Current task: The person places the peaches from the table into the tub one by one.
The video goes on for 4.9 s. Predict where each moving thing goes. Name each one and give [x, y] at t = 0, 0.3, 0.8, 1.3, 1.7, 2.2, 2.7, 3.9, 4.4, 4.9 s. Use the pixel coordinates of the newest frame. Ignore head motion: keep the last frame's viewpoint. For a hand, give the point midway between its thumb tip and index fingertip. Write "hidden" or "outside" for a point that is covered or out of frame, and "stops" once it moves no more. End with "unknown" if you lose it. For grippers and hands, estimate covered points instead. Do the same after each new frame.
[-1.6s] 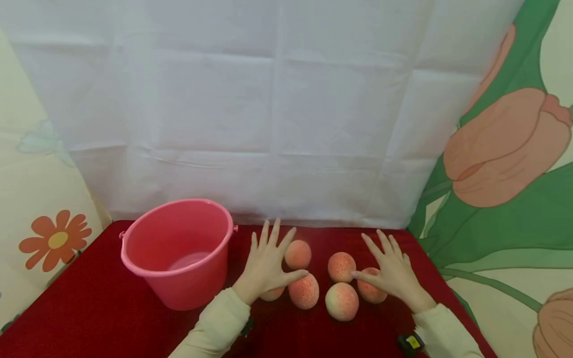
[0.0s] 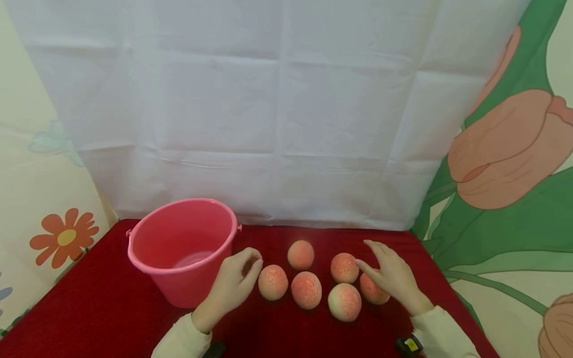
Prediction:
left hand: [263, 265] [251, 272] [226, 280] [190, 273] [157, 270] stops
right hand: [365, 253] [364, 253] [362, 254] [360, 253] [359, 253] [357, 254] [359, 256] [375, 283] stops

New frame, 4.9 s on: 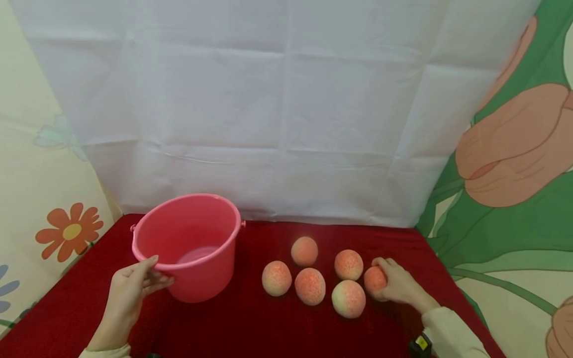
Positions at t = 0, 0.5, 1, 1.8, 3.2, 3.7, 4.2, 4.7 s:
pink peach: [378, 283] [379, 280] [377, 274] [379, 257] [371, 229] [366, 224] [355, 223] [342, 223]
right hand: [376, 284] [378, 280] [377, 273] [379, 255] [371, 228] [366, 223] [352, 221] [340, 222]

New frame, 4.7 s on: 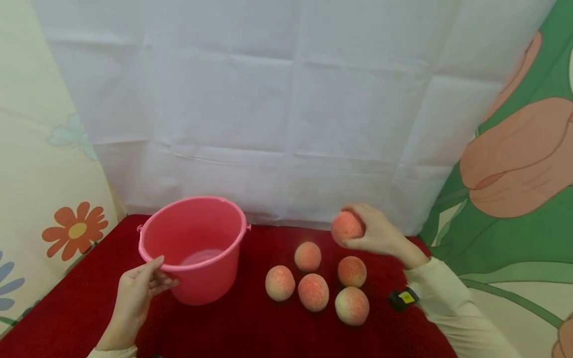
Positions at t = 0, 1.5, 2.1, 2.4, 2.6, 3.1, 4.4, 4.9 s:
pink peach: [347, 229] [320, 224] [304, 221] [297, 217] [295, 214] [286, 212] [254, 206] hidden
right hand: [345, 227] [314, 221] [299, 218] [292, 215] [290, 213] [280, 209] [249, 204] unknown

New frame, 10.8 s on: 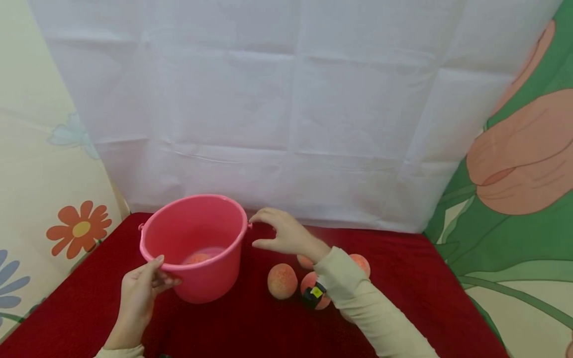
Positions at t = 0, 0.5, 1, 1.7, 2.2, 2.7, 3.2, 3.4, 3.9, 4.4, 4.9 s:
right hand: [251, 235] [263, 239] [275, 244] [290, 250] [303, 259] [311, 267] [324, 275] [329, 281] [340, 293] [341, 304] [343, 313]

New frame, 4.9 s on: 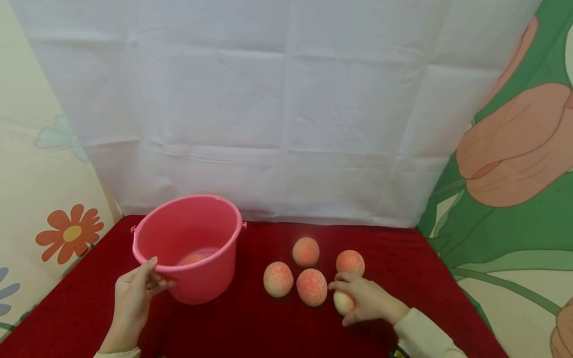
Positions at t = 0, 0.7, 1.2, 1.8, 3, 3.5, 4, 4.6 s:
yellow and pink peach: [348, 301] [348, 302] [347, 299] [346, 292] [345, 273] [343, 264] [341, 259] [336, 253]
right hand: [338, 308] [341, 310] [341, 308] [340, 301] [338, 282] [338, 273] [335, 266] [329, 260]

